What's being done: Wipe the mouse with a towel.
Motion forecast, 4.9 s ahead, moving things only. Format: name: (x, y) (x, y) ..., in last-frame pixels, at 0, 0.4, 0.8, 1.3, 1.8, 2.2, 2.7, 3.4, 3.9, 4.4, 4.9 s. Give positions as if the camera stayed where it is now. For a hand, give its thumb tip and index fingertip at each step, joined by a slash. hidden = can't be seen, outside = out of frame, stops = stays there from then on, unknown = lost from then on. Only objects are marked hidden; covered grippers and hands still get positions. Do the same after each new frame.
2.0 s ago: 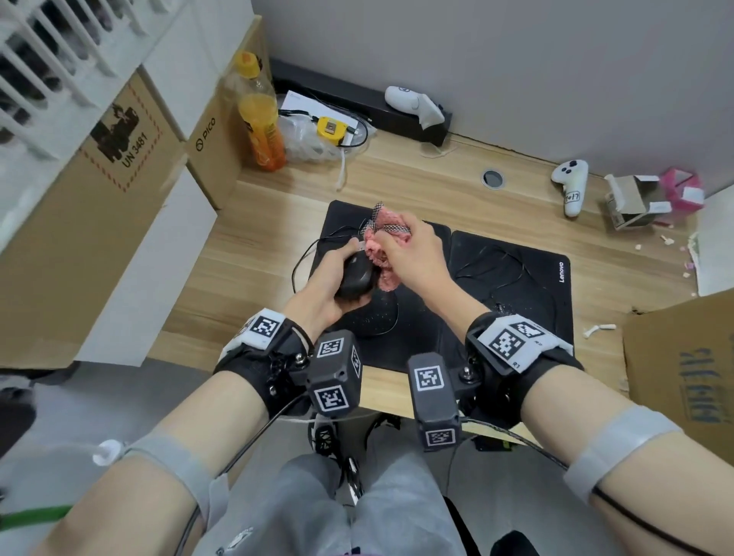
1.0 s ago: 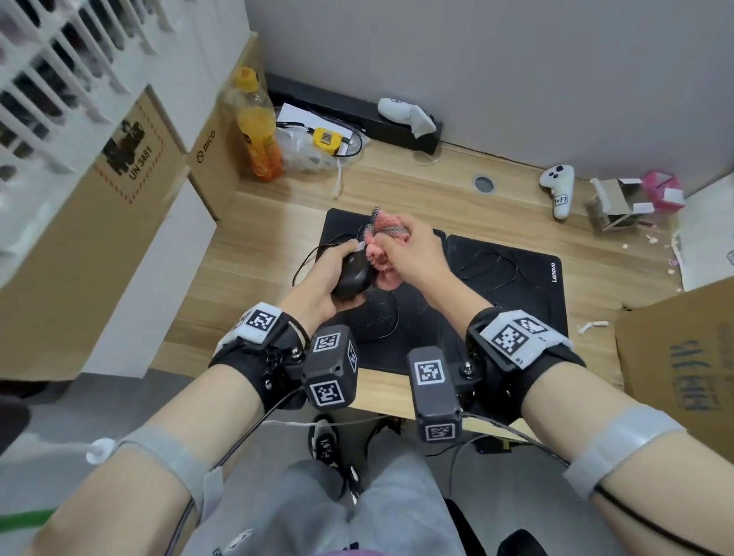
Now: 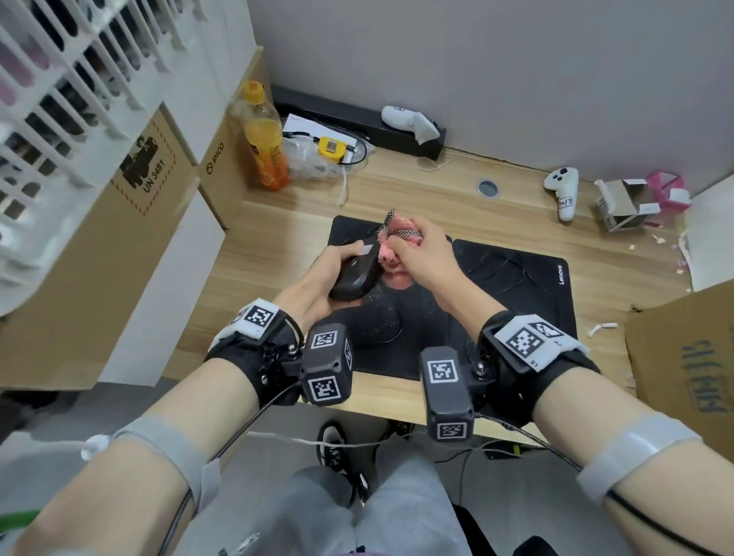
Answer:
black wired mouse: (357, 274) (344, 273) (348, 276) (351, 288) (342, 278) (350, 294) (346, 278) (360, 269) (330, 276) (343, 289) (329, 284)
pink patterned towel: (397, 245) (375, 261) (382, 280) (385, 263) (369, 292) (389, 263) (373, 281) (394, 249) (358, 280) (380, 260) (383, 280)
left hand: (366, 245)/(371, 260) (344, 247)/(353, 258) (351, 253)/(357, 264) (355, 262)/(356, 271) (345, 260)/(356, 270) (361, 270)/(358, 280) (347, 256)/(356, 264) (367, 250)/(373, 269) (330, 234)/(356, 260) (358, 249)/(368, 276) (333, 244)/(351, 264)
right hand: (390, 237)/(387, 224) (369, 253)/(363, 243) (370, 271)/(369, 266) (381, 252)/(376, 245) (361, 284)/(362, 279) (377, 254)/(375, 249) (364, 273)/(362, 270) (388, 230)/(386, 220) (347, 273)/(348, 268) (372, 245)/(372, 242) (383, 271)/(382, 266)

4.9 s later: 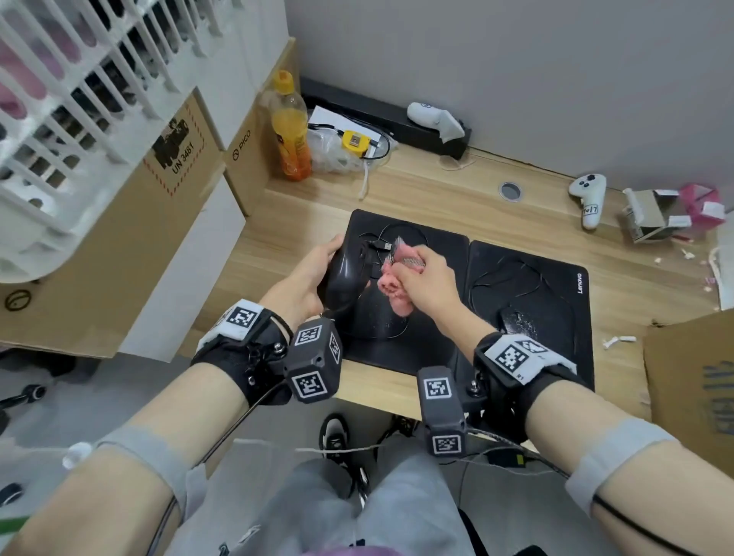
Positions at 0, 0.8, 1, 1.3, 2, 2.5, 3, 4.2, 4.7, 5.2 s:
black wired mouse: (344, 275) (361, 258) (357, 264) (349, 241) (347, 243) (353, 260) (359, 260) (385, 231) (422, 240) (415, 233)
pink patterned towel: (398, 275) (397, 220) (379, 242) (381, 298) (380, 302) (369, 241) (397, 244) (424, 266) (464, 216) (462, 216)
left hand: (350, 235)/(367, 257) (352, 240)/(376, 251) (350, 238)/(373, 243) (335, 233)/(361, 231) (331, 217)/(347, 234) (338, 217)/(366, 231) (345, 226)/(372, 240) (380, 212)/(401, 221) (414, 207)/(431, 225) (409, 209)/(423, 219)
right hand: (398, 266)/(398, 261) (401, 227)/(386, 208) (374, 254)/(363, 240) (373, 299)/(365, 296) (364, 302)/(360, 296) (364, 245)/(354, 238) (396, 237)/(384, 232) (409, 263)/(410, 257) (455, 206)/(454, 204) (457, 203)/(453, 201)

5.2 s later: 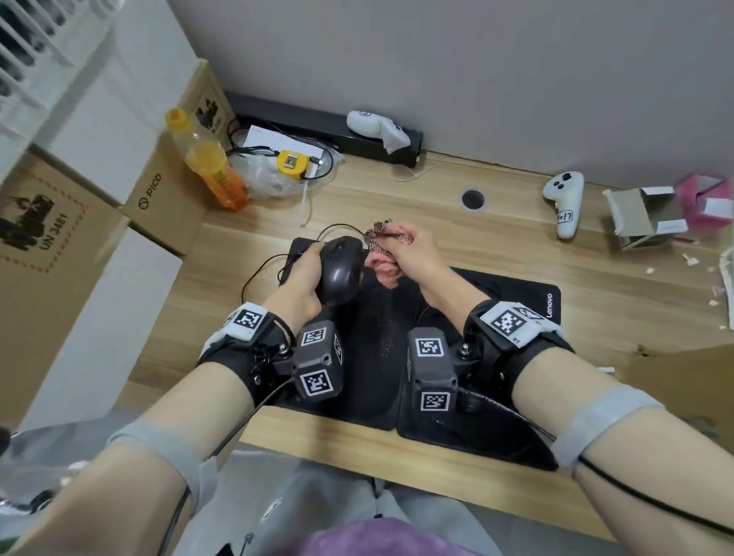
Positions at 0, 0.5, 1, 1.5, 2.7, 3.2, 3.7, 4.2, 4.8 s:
black wired mouse: (341, 271) (321, 251) (349, 273) (341, 304) (351, 311) (319, 279) (316, 262) (332, 277) (285, 270)
pink patterned towel: (384, 252) (350, 282) (381, 263) (383, 278) (393, 286) (362, 299) (353, 300) (364, 264) (305, 269)
left hand: (331, 245)/(348, 254) (308, 241)/(330, 257) (343, 245)/(364, 259) (350, 268)/(358, 291) (356, 274)/(361, 294) (301, 279)/(318, 282) (296, 267)/(309, 269) (320, 246)/(343, 263) (266, 252)/(285, 263)
right hand: (376, 240)/(374, 236) (347, 279)/(336, 273) (376, 251)/(366, 244) (373, 270)/(368, 264) (378, 277)/(372, 272) (350, 296)/(350, 282) (330, 295)/(340, 285) (348, 259)/(349, 245) (291, 253)/(293, 252)

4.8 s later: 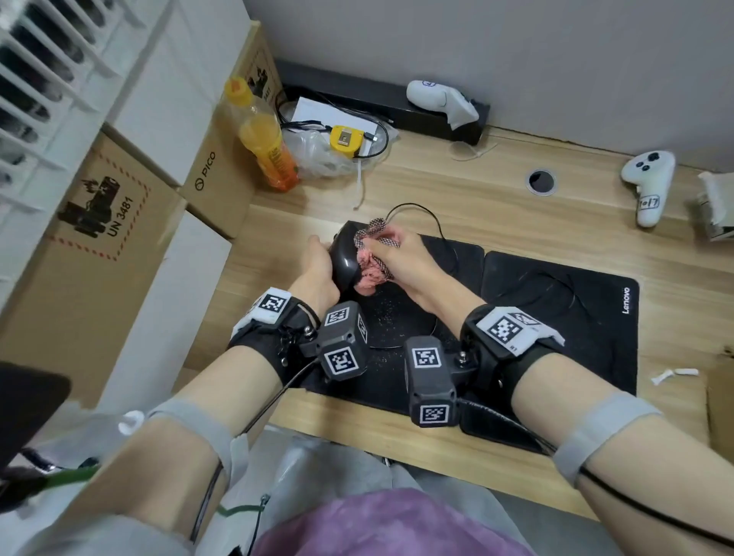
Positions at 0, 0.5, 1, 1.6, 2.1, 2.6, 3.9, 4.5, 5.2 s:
black wired mouse: (346, 257) (379, 254) (379, 253) (434, 270) (446, 262) (431, 272) (432, 279) (438, 267) (455, 258)
pink patterned towel: (373, 257) (407, 230) (412, 257) (464, 264) (476, 239) (451, 238) (472, 259) (483, 253) (483, 243)
left hand: (325, 237)/(348, 249) (369, 225)/(396, 240) (390, 236)/(418, 234) (423, 238)/(465, 254) (441, 230)/(471, 243) (435, 246)/(456, 254) (424, 263)/(450, 264) (420, 257)/(446, 252) (438, 223)/(468, 241)
right hand: (358, 240)/(359, 238) (405, 202)/(402, 204) (407, 271)/(399, 241) (453, 265)/(457, 242) (465, 238)/(466, 215) (439, 242)/(440, 220) (461, 270)/(459, 242) (473, 253)/(475, 231) (481, 235)/(481, 229)

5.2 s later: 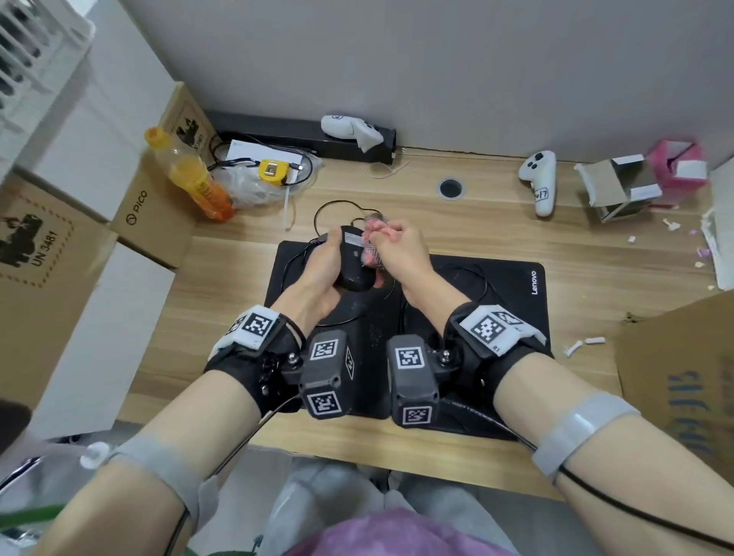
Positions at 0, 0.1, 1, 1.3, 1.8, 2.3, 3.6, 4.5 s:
black wired mouse: (356, 258) (337, 250) (354, 267) (332, 250) (338, 253) (328, 259) (337, 260) (330, 224)
pink patterned towel: (377, 242) (363, 261) (384, 249) (366, 297) (382, 270) (367, 281) (374, 268) (355, 236)
left hand: (335, 229)/(365, 242) (316, 222)/(344, 236) (354, 227)/(368, 248) (318, 224)/(342, 235) (334, 219)/(349, 237) (300, 207)/(330, 242) (334, 247)/(342, 252) (336, 219)/(347, 232)
right hand: (372, 234)/(375, 230) (358, 248)/(363, 245) (370, 236)/(380, 235) (351, 286)/(358, 279) (381, 251)/(379, 251) (349, 270)/(351, 262) (364, 248)/(358, 242) (342, 237)/(348, 213)

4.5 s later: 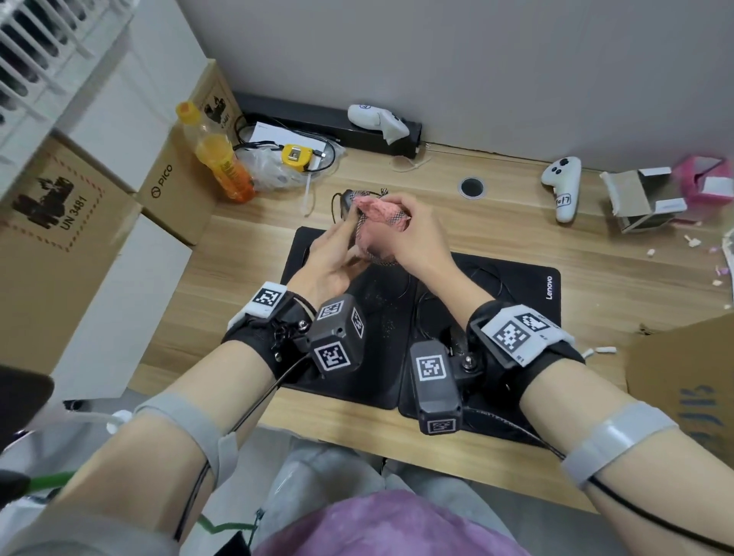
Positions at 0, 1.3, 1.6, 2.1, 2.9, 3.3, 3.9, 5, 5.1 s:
black wired mouse: (353, 212) (339, 237) (316, 228) (349, 240) (346, 235) (352, 245) (354, 247) (353, 261) (344, 265)
pink patterned towel: (380, 225) (347, 203) (339, 278) (376, 206) (380, 248) (386, 228) (394, 227) (394, 215) (394, 216)
left hand: (360, 207)/(369, 222) (332, 209)/(355, 208) (309, 223)/(336, 223) (344, 209)/(364, 221) (338, 214)/(351, 220) (343, 224)/(355, 236) (351, 228)/(357, 244) (359, 224)/(378, 252) (348, 231)/(370, 255)
right hand: (366, 225)/(374, 201) (330, 204)/(337, 199) (328, 283)/(334, 275) (372, 208)/(370, 193) (381, 232)/(368, 233) (386, 240)/(381, 226) (398, 210)/(370, 215) (391, 205)/(387, 205) (396, 204)/(391, 205)

